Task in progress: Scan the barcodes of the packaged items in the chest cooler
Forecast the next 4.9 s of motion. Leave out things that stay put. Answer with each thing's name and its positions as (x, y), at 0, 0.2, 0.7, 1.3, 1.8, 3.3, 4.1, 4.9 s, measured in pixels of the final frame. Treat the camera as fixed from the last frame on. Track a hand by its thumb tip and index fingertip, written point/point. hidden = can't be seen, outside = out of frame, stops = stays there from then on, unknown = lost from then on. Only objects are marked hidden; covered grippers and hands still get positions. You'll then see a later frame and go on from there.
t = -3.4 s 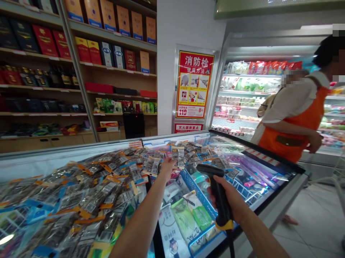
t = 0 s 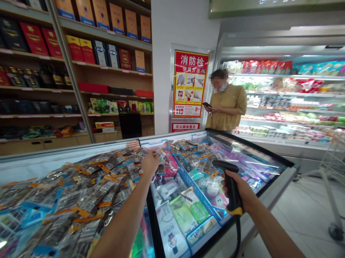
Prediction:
black and yellow barcode scanner: (232, 186) (238, 188) (256, 194) (242, 192) (237, 192) (215, 202) (247, 190) (231, 194)
small clear snack packet: (160, 156) (156, 157) (154, 160) hidden hidden hidden hidden hidden
small clear snack packet: hidden hidden (173, 172) (172, 170) (181, 168) (179, 160) (167, 155) hidden
left hand: (156, 155)/(155, 152) (154, 155)/(152, 150) (208, 170)/(201, 163) (168, 176)/(173, 165) (182, 161)/(187, 160) (176, 155)/(175, 154) (180, 157)/(177, 153) (188, 160)/(179, 148)
right hand: (224, 171)/(224, 177) (231, 174)/(230, 179) (249, 179)/(246, 182) (235, 177)/(232, 180) (229, 176)/(228, 180) (206, 183)/(204, 188) (240, 176)/(239, 180) (224, 178)/(222, 182)

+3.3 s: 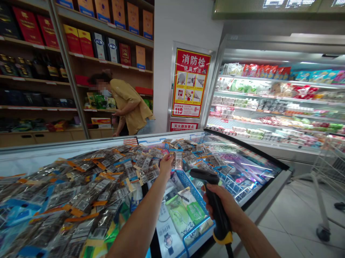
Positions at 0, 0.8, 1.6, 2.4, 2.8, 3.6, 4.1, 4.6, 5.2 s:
black and yellow barcode scanner: (215, 204) (246, 191) (230, 195) (222, 198) (230, 190) (239, 191) (221, 194) (224, 197) (224, 194)
small clear snack packet: (177, 160) (166, 154) hidden hidden hidden hidden hidden hidden hidden
small orange-edged snack packet: hidden hidden (185, 155) (175, 154) (155, 155) (152, 159) stops
small clear snack packet: hidden hidden hidden hidden hidden (187, 156) (181, 151) (180, 150) (171, 147)
left hand: (175, 155)/(174, 154) (179, 157)/(176, 152) (187, 160)/(179, 147) (174, 153)/(171, 145) (151, 153)/(151, 147) (189, 163)/(187, 158) (180, 149)/(177, 149) (180, 150)/(177, 150) (176, 149)/(174, 148)
right hand: (206, 184)/(204, 189) (239, 178)/(238, 182) (223, 179)/(221, 183) (213, 181)/(210, 185) (223, 176)/(221, 181) (231, 176)/(229, 179) (213, 175)/(210, 181) (215, 178)/(211, 184) (216, 176)/(213, 182)

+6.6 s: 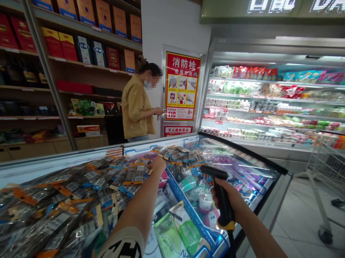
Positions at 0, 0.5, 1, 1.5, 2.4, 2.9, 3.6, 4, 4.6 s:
black and yellow barcode scanner: (222, 196) (218, 208) (217, 225) (220, 232) (231, 213) (230, 210) (220, 229) (228, 234) (230, 223)
small blue-edged snack packet: hidden (155, 166) (162, 165) (168, 165) (150, 155) hidden hidden hidden hidden
small clear snack packet: hidden hidden hidden hidden hidden (164, 157) (170, 161) (174, 162) (155, 161)
left hand: (166, 161)/(163, 159) (153, 169)/(152, 168) (159, 167)/(158, 163) (165, 166)/(164, 163) (154, 156)/(151, 152) (166, 163)/(164, 161) (167, 161)/(165, 158) (171, 163)/(168, 161) (151, 162)/(149, 157)
right hand: (214, 179)/(212, 184) (210, 188)/(207, 194) (207, 197)/(203, 207) (210, 203)/(207, 212) (222, 193)/(220, 199) (220, 191)/(218, 197) (209, 200)/(207, 209) (216, 202)/(212, 212) (219, 197)/(217, 204)

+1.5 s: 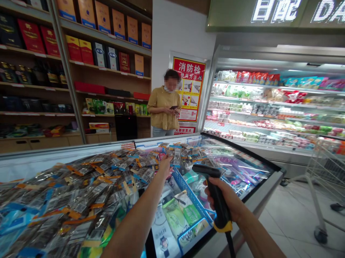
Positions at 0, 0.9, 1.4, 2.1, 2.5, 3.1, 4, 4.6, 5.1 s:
black and yellow barcode scanner: (216, 196) (225, 189) (224, 187) (216, 192) (221, 196) (223, 192) (227, 183) (221, 180) (222, 187)
small blue-edged snack packet: (176, 156) (161, 148) hidden hidden hidden hidden hidden hidden hidden
small clear snack packet: hidden hidden (171, 151) (178, 152) (181, 154) (165, 152) hidden hidden hidden
left hand: (173, 156)/(172, 154) (164, 149)/(161, 145) (172, 156)/(171, 154) (175, 152)/(173, 150) (178, 154)/(176, 153) (161, 153)/(159, 149) (171, 153)/(171, 149) (168, 160)/(168, 159) (173, 154)/(174, 152)
right hand: (209, 178)/(207, 184) (219, 176)/(218, 180) (218, 174)/(216, 179) (209, 175)/(207, 181) (213, 177)/(210, 183) (216, 175)/(214, 181) (221, 171)/(220, 175) (215, 169)/(214, 173) (216, 172)/(214, 177)

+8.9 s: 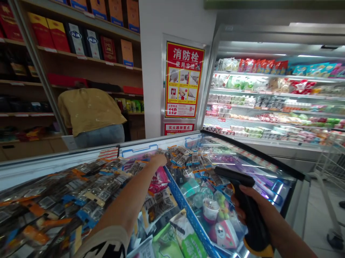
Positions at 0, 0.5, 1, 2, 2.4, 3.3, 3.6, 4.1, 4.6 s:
black and yellow barcode scanner: (247, 206) (278, 238) (300, 257) outside outside (273, 257) (272, 250) (279, 237) (209, 246)
large yellow-edged packet of dark snacks: (157, 208) (137, 251) outside stops
small orange-edged snack packet: hidden hidden hidden (181, 172) (177, 174) (133, 181) hidden hidden hidden
small blue-edged snack packet: hidden hidden hidden hidden hidden hidden hidden (176, 166) (154, 165)
left hand: (169, 157)/(168, 158) (165, 212)/(164, 211) (169, 169)/(168, 164) (183, 175)/(179, 169) (176, 178)/(174, 172) (129, 179)/(129, 175) (172, 171)/(171, 165) (179, 171)/(178, 168) (152, 168)/(151, 164)
right hand: (237, 186)/(233, 191) (259, 203)/(253, 207) (279, 214)/(266, 214) (248, 245)/outside (234, 245)/outside (254, 221)/(252, 231) (253, 217)/(252, 225) (264, 209)/(260, 214) (197, 215)/(194, 224)

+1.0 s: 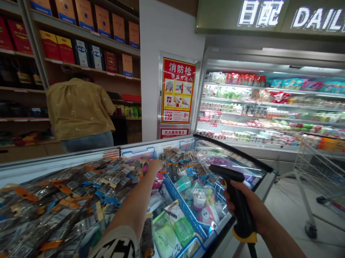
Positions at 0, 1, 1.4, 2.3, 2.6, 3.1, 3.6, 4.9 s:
black and yellow barcode scanner: (237, 201) (217, 220) (211, 221) (226, 207) (226, 203) (234, 198) (189, 202) (207, 208)
small orange-edged snack packet: hidden (174, 164) (171, 166) (137, 171) hidden hidden hidden hidden
small blue-edged snack packet: hidden hidden hidden hidden hidden (171, 162) (153, 160) hidden
left hand: (165, 165)/(164, 162) (175, 166)/(172, 163) (170, 169)/(168, 165) (134, 170)/(133, 167) (167, 164)/(166, 160) (173, 166)/(172, 164) (151, 162)/(150, 159) unknown
right hand: (229, 181)/(224, 182) (208, 194)/(205, 204) (200, 195)/(198, 206) (217, 188)/(217, 194) (218, 186)/(217, 191) (226, 183)/(224, 187) (182, 186)/(180, 191) (198, 187)/(196, 194)

